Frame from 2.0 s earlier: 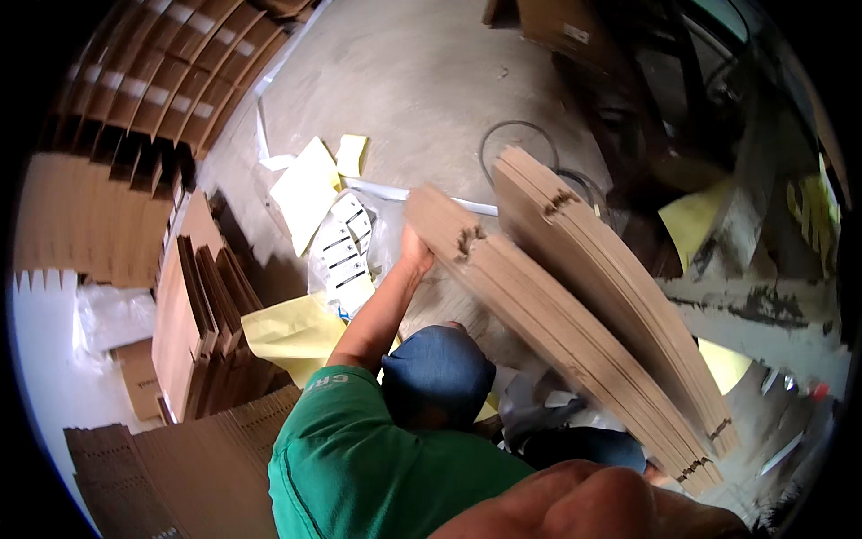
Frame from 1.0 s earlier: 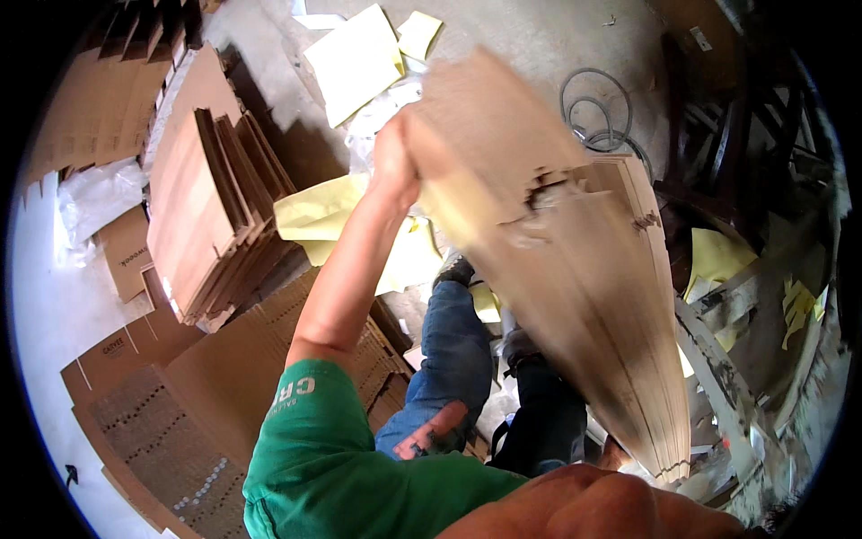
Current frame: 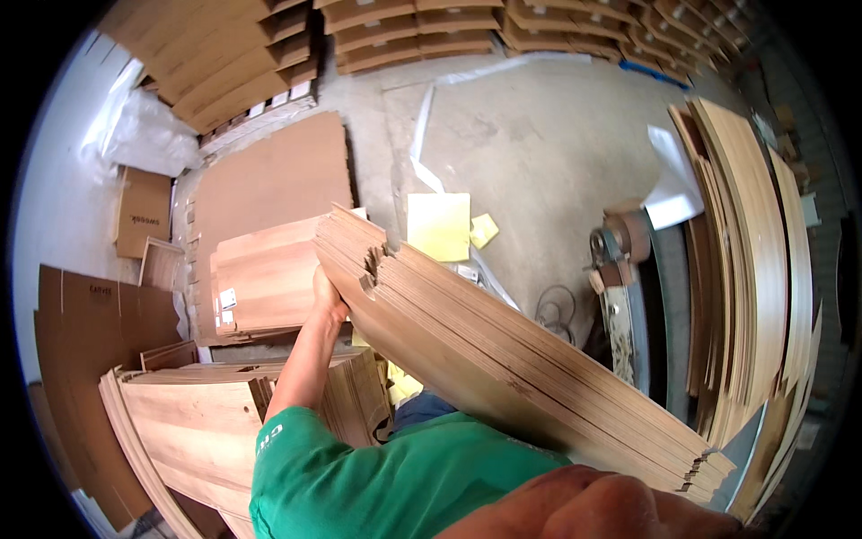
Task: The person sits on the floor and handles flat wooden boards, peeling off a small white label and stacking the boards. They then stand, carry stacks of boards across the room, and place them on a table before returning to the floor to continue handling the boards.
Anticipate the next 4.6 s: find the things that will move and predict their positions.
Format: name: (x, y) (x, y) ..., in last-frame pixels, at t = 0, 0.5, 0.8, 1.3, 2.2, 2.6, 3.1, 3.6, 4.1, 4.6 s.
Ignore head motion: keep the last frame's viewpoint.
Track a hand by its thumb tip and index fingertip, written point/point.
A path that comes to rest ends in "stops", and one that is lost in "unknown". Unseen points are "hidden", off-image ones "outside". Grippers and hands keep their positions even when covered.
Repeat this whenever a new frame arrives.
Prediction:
stack of notched wooden boards with white labels: (498, 357) (504, 157) (448, 67) (351, 97) (306, 126) (271, 190) (249, 269) (272, 283) (281, 278) (280, 279)
left hand: (332, 252)/(351, 245) (222, 197)/(247, 186) (222, 193)/(237, 189) (262, 207)/(273, 203) (347, 239)/(370, 246) (389, 262)/(396, 258) (364, 288)/(368, 281) (365, 274)/(383, 268) (348, 257)/(364, 257) (457, 109)/(462, 103)
right hand: (670, 451)/(661, 438) (735, 230)/(719, 223) (657, 90)/(640, 93) (482, 22)/(472, 35) (277, 80)/(289, 88) (199, 181)/(215, 181) (191, 288)/(201, 280) (204, 299)/(210, 294) (229, 246)/(246, 239) (271, 210)/(274, 207)

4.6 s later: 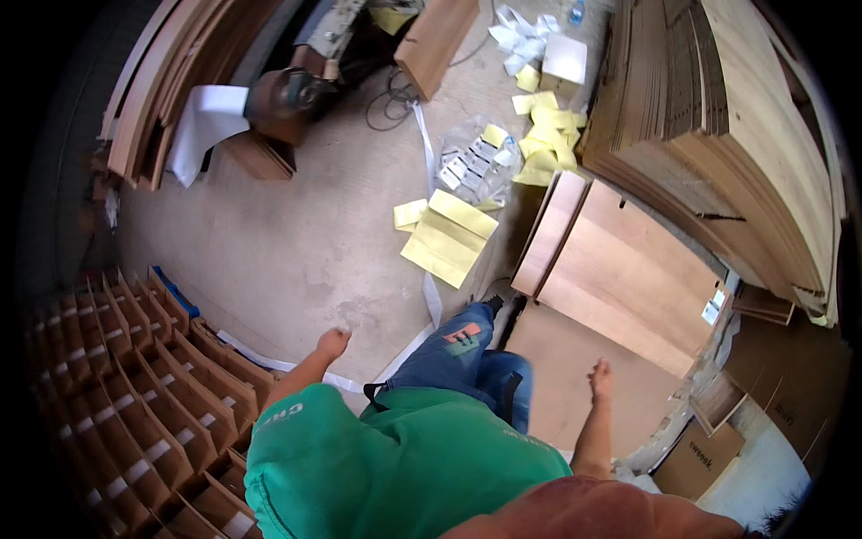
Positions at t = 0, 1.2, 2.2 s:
left hand: (355, 333)/(348, 338) (336, 122)/(348, 125) (424, 115)/(403, 129)
right hand: (601, 359)/(595, 363) (510, 215)/(513, 236) outside

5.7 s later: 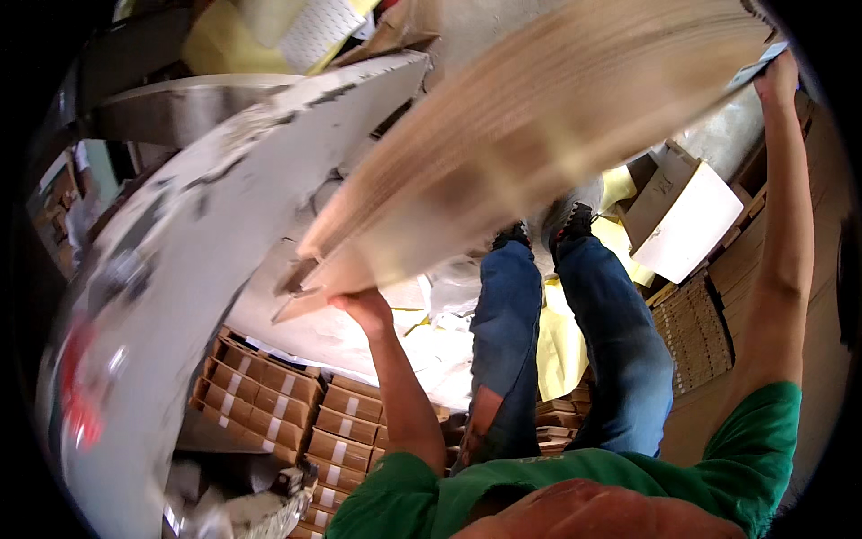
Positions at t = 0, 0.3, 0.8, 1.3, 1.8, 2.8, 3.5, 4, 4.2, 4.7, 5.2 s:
stack of notched wooden boards with white labels: (519, 148) (561, 264) outside (467, 502) outside (371, 475) (435, 477) (485, 480) (499, 479) (558, 448) (571, 425)
left hand: (326, 304)/(329, 259) (330, 394)/(335, 360) outside/(343, 525) outside/(384, 533) outside (416, 511)/(427, 494) (486, 529)/(499, 510) (530, 499)/(533, 471) (521, 493)/(514, 467) (501, 474)/(498, 448) (514, 450)/(505, 430)

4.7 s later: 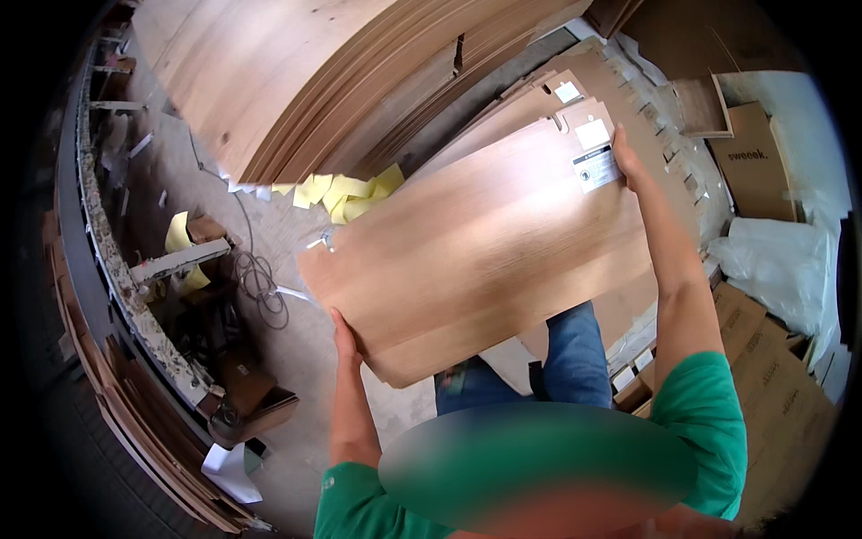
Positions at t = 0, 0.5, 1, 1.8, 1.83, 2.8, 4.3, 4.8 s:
stack of notched wooden boards with white labels: (478, 249) (485, 216) (511, 197) (414, 281) stops
left hand: (333, 311)/(351, 307) (365, 294)/(369, 296) (448, 111)/(437, 128) (463, 124)/(440, 117) (470, 137)/(450, 128) (383, 481)/(388, 475) (425, 522)/(433, 517) (393, 526)/(400, 521)
right hand: (618, 129)/(611, 146) (585, 117)/(598, 114) (609, 211)/(587, 202) (607, 270)/(591, 267) (606, 285)/(590, 282) (545, 445)/(541, 444) (368, 449)/(379, 447) (342, 493)/(346, 487)

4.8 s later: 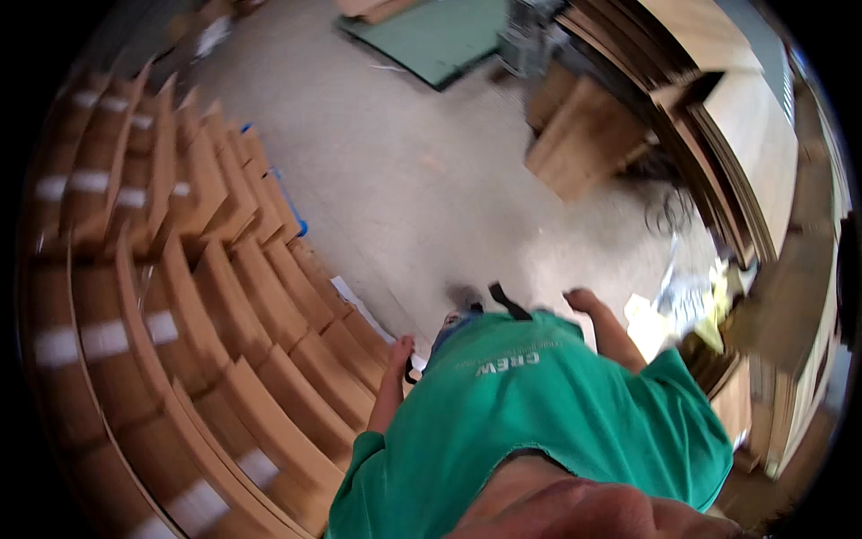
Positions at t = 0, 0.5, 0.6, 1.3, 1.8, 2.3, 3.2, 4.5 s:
stack of plain notched wooden boards: (361, 5) (361, 5) (361, 5) (361, 5) (361, 5) (361, 5) (392, 3) (376, 20)
left hand: (410, 333)/(413, 340) (383, 234)/(389, 245) (381, 230)/(387, 243) (281, 142)/(289, 151) (277, 88)/(285, 96) (289, 54)/(292, 63) (346, 17)/(346, 23) (320, 26)/(324, 34)
right hand: (564, 292)/(573, 301) (573, 235)/(580, 249) (553, 210)/(562, 223) (431, 99)/(443, 107) (414, 46)/(419, 50) outside/(387, 4) outside outside

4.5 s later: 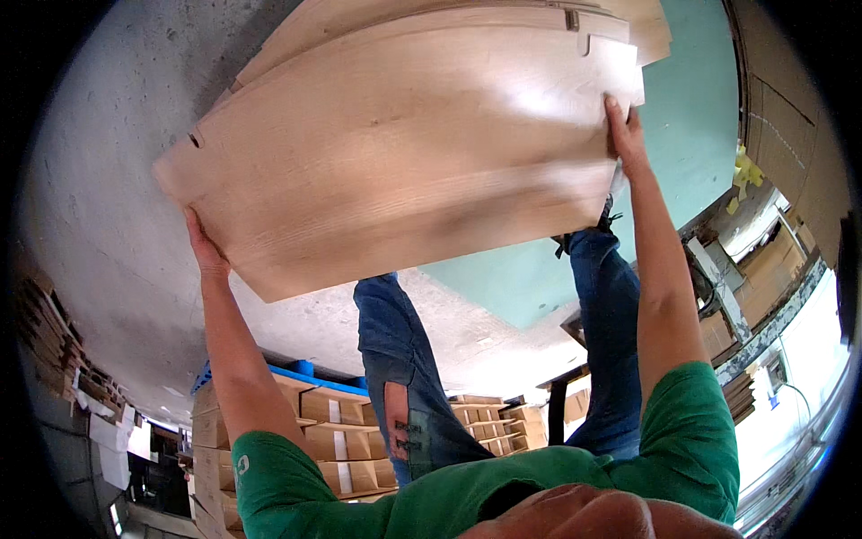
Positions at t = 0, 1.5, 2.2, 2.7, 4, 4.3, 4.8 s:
stack of plain notched wooden boards: (404, 155) outside (499, 512) (511, 490) (577, 452) (595, 443) (624, 428)
right hand: (608, 102)/(624, 109) (627, 518)/(630, 487) (464, 494)/(464, 477) (447, 491)/(444, 477) (525, 469)/(524, 461) (560, 454)/(559, 448) (612, 427)/(612, 421)

